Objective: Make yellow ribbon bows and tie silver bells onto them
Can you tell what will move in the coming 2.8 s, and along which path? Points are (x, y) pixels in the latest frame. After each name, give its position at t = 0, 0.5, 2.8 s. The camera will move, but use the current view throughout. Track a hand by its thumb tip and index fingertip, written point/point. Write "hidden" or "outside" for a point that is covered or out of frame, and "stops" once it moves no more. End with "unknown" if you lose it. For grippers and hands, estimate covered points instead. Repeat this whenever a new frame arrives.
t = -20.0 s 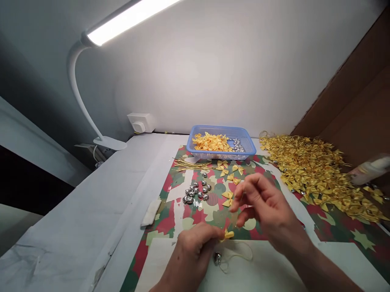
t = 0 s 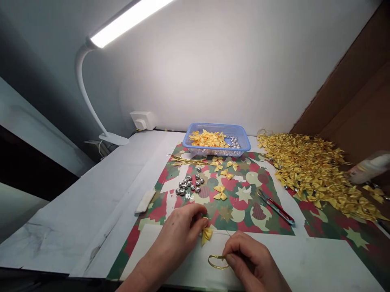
yellow ribbon bow: (207, 233) (217, 234) (217, 243)
left hand: (205, 219)/(208, 222) (215, 226)/(213, 245) unknown
right hand: (228, 255)/(226, 266) (225, 245)/(218, 255) (223, 250)/(218, 254)

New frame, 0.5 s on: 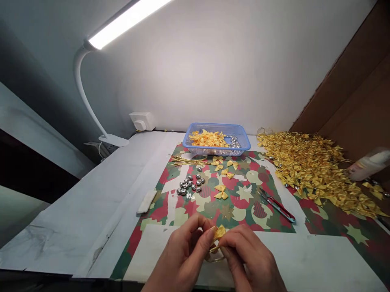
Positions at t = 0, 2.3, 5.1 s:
yellow ribbon bow: (219, 233) (219, 242) hidden

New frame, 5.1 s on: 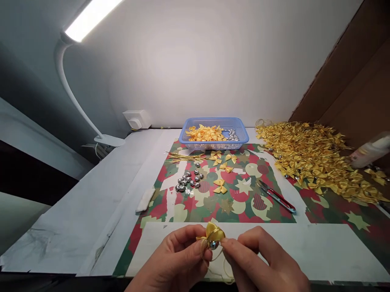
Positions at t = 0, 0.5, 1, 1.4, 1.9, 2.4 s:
yellow ribbon bow: hidden hidden (214, 240) (214, 247) stops
silver bell: hidden hidden (216, 252) (218, 262) (220, 263) (218, 265)
gold cord loop: hidden hidden (226, 274) (222, 281) stops

